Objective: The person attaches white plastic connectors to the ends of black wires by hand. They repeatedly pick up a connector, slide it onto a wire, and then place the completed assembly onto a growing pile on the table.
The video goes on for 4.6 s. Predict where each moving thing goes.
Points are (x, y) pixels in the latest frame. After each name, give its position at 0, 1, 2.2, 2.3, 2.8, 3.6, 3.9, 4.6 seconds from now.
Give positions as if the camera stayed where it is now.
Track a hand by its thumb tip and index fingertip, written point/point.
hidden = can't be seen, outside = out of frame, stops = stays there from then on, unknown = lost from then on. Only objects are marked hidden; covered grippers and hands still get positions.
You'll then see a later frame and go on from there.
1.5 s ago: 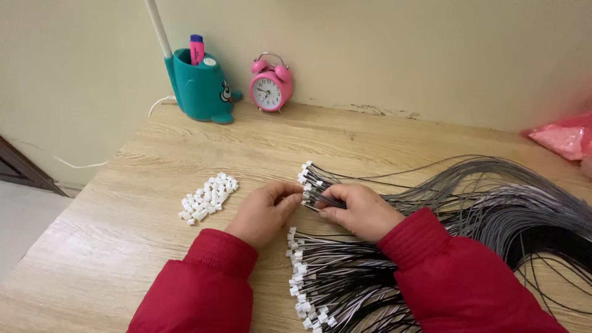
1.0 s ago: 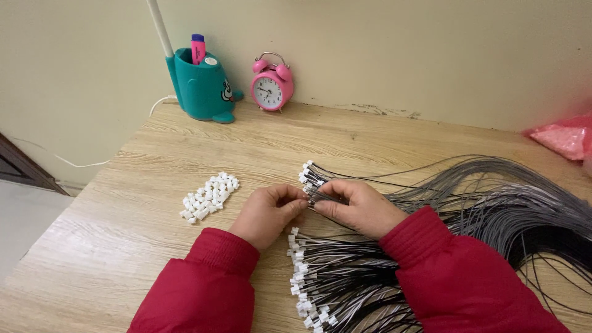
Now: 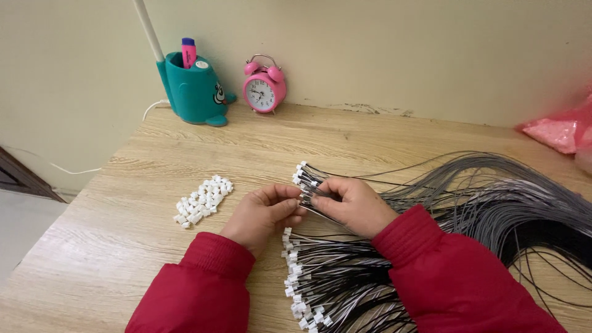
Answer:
black and white wire with white connector: hidden hidden (302, 220) (302, 227) (306, 219) (312, 218) (312, 218) (309, 211)
right hand: (314, 203)/(313, 202) (312, 202)/(315, 200) (306, 240)/(306, 231) (308, 241)/(309, 235) (309, 223)/(312, 221) (310, 208)/(309, 211) (310, 207)/(308, 209) (314, 210)/(314, 207)

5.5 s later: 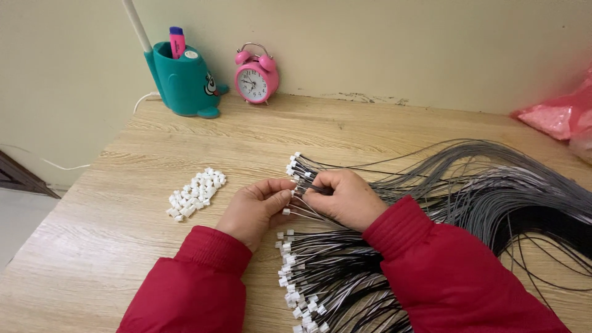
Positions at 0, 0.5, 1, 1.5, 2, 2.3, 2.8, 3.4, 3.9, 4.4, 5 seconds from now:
black and white wire with white connector: (303, 216) (304, 215) (303, 217) (304, 216) (303, 209) (302, 205) (305, 201) (302, 201) (301, 200) (302, 201) (305, 191)
right hand: (306, 198)/(310, 198) (307, 196)/(309, 196) (303, 197)/(308, 197) (303, 196)/(305, 196) (305, 180)/(298, 188) (306, 190)/(306, 194) (306, 192)/(303, 194) (306, 201)/(309, 198) (306, 200)/(309, 197) (304, 199)/(310, 197) (305, 177)/(303, 179)

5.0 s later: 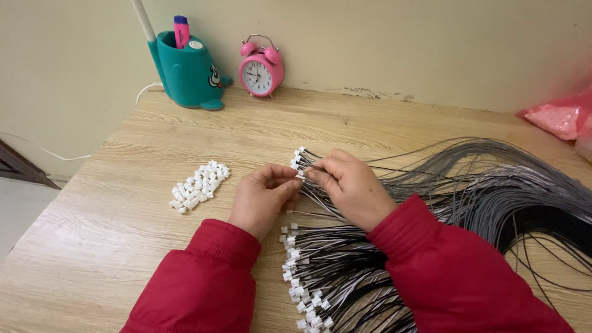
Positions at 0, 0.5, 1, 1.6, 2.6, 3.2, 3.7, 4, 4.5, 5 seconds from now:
black and white wire with white connector: hidden (307, 209) (312, 201) (316, 197) (314, 194) (314, 195) (312, 195) (311, 193) (313, 192) (314, 170)
left hand: (300, 185)/(295, 175) (293, 211)/(295, 198) (301, 199)/(301, 192) (303, 186)/(307, 186) (297, 182)/(301, 177) (295, 186)/(302, 182) (297, 186)/(303, 182) (298, 184)/(304, 180) (301, 185)/(308, 181) (314, 162)/(318, 158)
right hand: (311, 172)/(309, 174) (310, 192)/(309, 194) (311, 194)/(312, 194) (310, 188)/(310, 191) (313, 186)/(313, 183) (312, 189)/(314, 185) (314, 191)/(315, 187) (316, 192)/(318, 187) (314, 190)/(316, 188) (313, 185)/(311, 188)

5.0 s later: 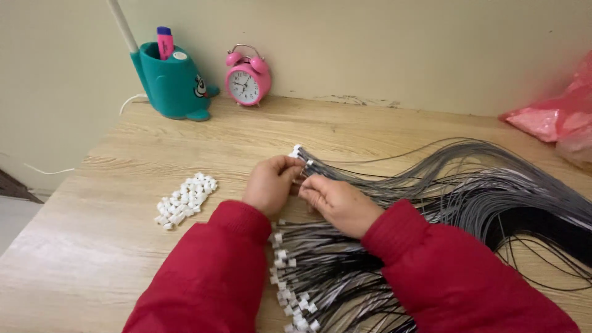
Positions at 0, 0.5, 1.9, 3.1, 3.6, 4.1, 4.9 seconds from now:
black and white wire with white connector: hidden (299, 216) (307, 201) (308, 202) (305, 195) stops
left hand: (303, 170)/(308, 165) (291, 212)/(289, 204) (297, 189)/(303, 183) (296, 188)/(295, 178) (290, 196)/(292, 185) stops
right hand: (301, 194)/(300, 196) (312, 184)/(306, 190) (307, 188)/(307, 186) (306, 186)/(304, 187) (309, 188)/(311, 191) stops

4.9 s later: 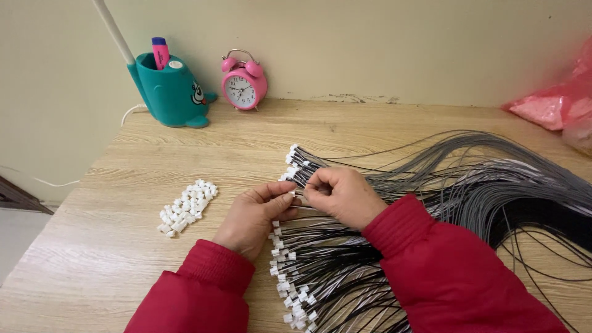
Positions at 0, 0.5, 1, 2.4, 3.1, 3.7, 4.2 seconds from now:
left hand: (291, 197)/(292, 187) (292, 197)/(294, 188) (292, 194)/(292, 185) (288, 191)/(289, 178) (284, 184)/(292, 180) stops
right hand: (305, 195)/(308, 195) (306, 193)/(307, 193) (305, 183)/(302, 186) (306, 197)/(308, 199) (312, 180)/(309, 184) (308, 185)/(305, 185) (306, 185)/(303, 186)

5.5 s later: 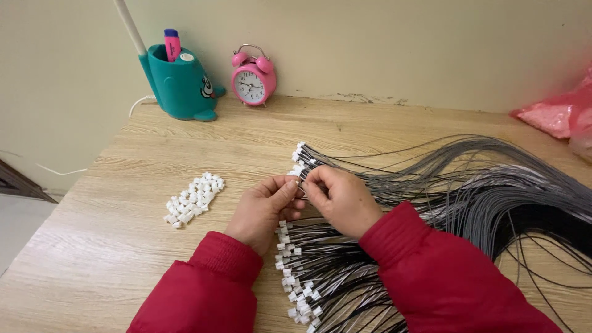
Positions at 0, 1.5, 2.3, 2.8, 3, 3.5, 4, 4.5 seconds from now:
left hand: (295, 181)/(300, 182) (297, 193)/(302, 184) (303, 195)/(308, 192) (302, 197)/(309, 192) (302, 199)/(308, 193) (311, 215)/(317, 215) (299, 209)/(318, 192) (306, 197)/(317, 187)
right hand: (307, 185)/(307, 187) (324, 180)/(321, 178) outside outside outside outside outside outside

